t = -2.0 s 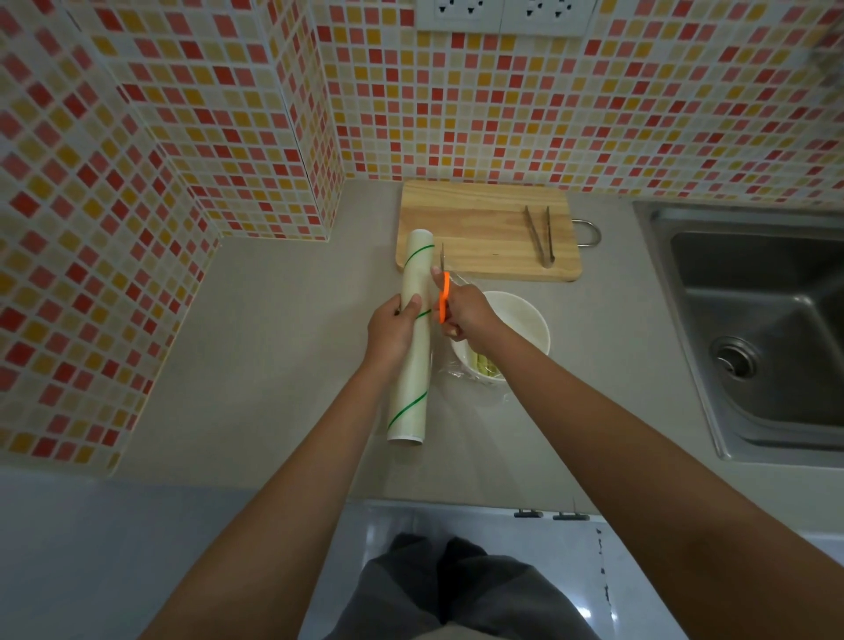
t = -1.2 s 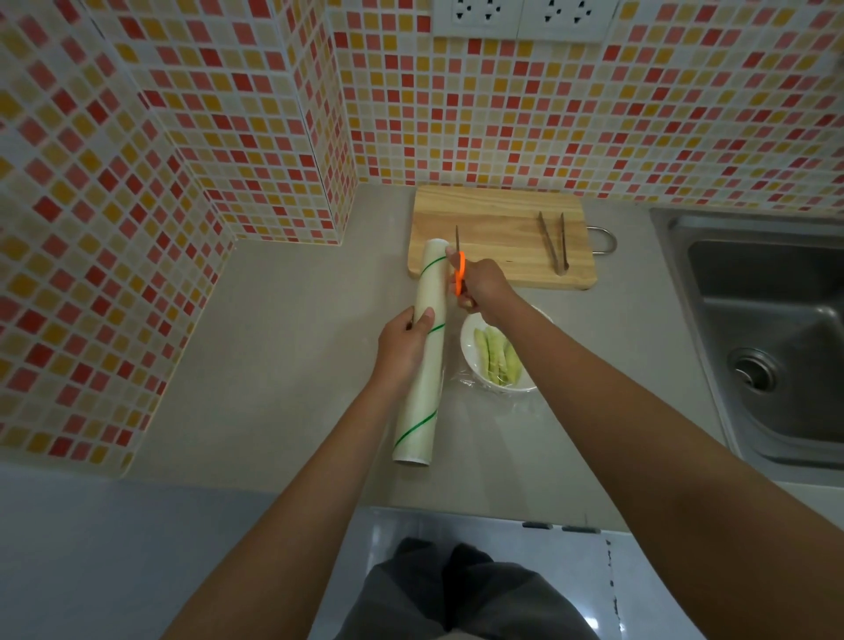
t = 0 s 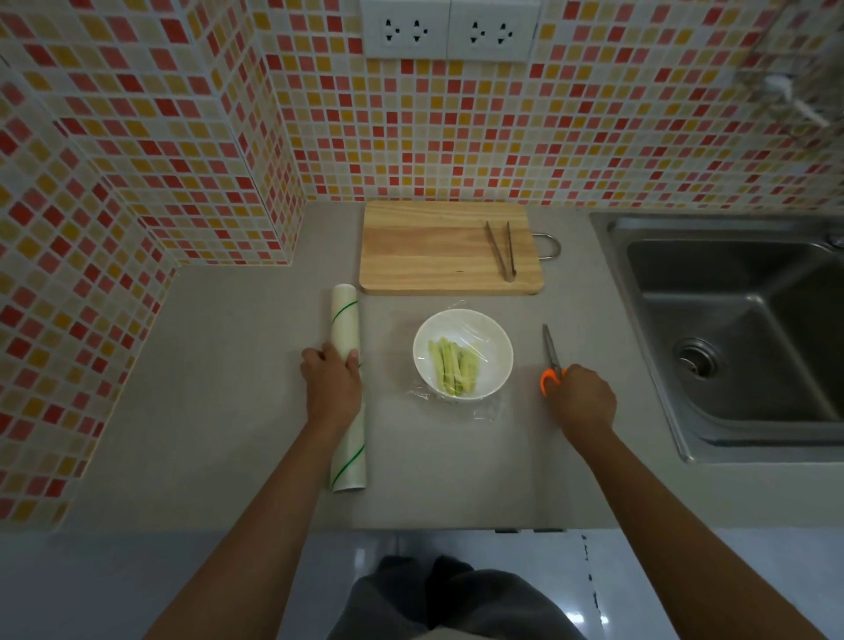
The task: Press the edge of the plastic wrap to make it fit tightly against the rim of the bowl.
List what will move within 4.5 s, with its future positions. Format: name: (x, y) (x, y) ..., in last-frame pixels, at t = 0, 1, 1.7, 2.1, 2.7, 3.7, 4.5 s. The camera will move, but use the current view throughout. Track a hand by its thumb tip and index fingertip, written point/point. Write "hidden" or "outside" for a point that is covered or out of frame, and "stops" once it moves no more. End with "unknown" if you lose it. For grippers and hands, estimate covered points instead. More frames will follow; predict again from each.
left hand: (352, 353)/(332, 359) (416, 320)/(439, 337) (399, 325)/(415, 337) (400, 328)/(417, 344) (404, 319)/(428, 324) (428, 323)/(423, 343) (419, 331)/(412, 325)
right hand: (555, 374)/(565, 391) (500, 311)/(480, 315) (491, 299)/(471, 304) (489, 312)/(466, 321) (494, 308)/(468, 320) (489, 321)/(469, 331) (492, 326)/(472, 336)

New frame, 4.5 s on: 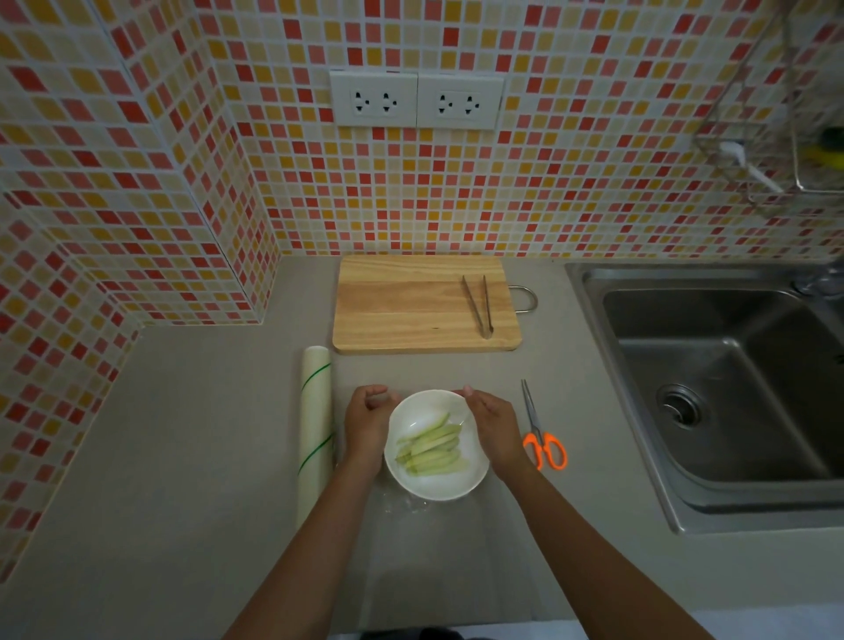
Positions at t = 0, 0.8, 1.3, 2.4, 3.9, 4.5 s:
white bowl of cucumber sticks: (437, 445) (441, 444) (442, 447) (430, 450) (437, 456) (441, 467)
left hand: (393, 396)/(386, 389) (389, 391)/(397, 370) (383, 389)/(406, 381) (372, 418)/(375, 391) (365, 387)/(398, 388) (402, 396)/(401, 447)
right hand: (468, 391)/(448, 401) (470, 392)/(448, 397) (516, 384)/(478, 386) (477, 387)/(453, 409) (458, 390)/(434, 406) (465, 400)/(442, 417)

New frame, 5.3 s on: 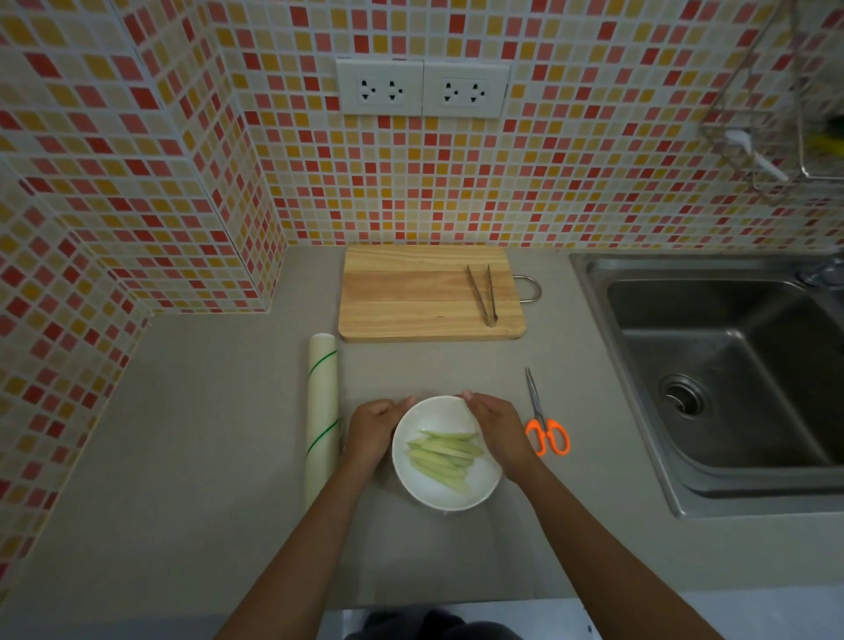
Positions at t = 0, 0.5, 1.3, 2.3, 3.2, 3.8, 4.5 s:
white bowl of cucumber sticks: (447, 453) (446, 453) (435, 459) (436, 462) (427, 453) (434, 451) (432, 434)
left hand: (413, 398)/(387, 423) (383, 385)/(384, 402) (367, 364)/(396, 363) (372, 405)/(378, 385) (356, 402)/(372, 387) (386, 397)/(411, 401) (368, 421)/(394, 411)
right hand: (466, 393)/(454, 412) (468, 393)/(452, 410) (478, 381)/(456, 396) (477, 382)/(448, 391) (478, 385)/(444, 406) (458, 394)/(438, 413) (479, 400)/(453, 413)

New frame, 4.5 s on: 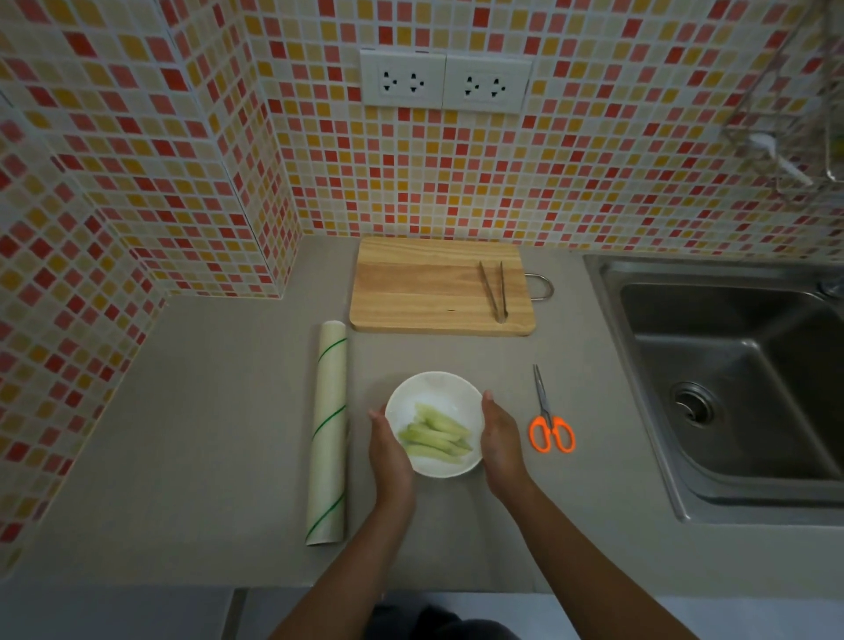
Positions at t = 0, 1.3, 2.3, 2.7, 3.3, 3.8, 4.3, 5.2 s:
white bowl of cucumber sticks: (437, 424) (438, 431) (432, 438) (428, 435) (433, 427) (432, 420) (429, 414) (427, 406)
left hand: (374, 407)/(400, 399) (380, 380)/(404, 372) (371, 397)/(401, 391) (386, 373)/(418, 385) (364, 362)/(378, 356) (392, 364)/(418, 368) (364, 371)/(376, 363) (342, 379)/(369, 367)
right hand: (485, 393)/(459, 405) (475, 370)/(446, 379) (465, 368)/(429, 393) (466, 371)/(431, 395) (491, 361)/(460, 370) (468, 366)/(431, 390) (479, 343)/(445, 357) (496, 354)/(464, 358)

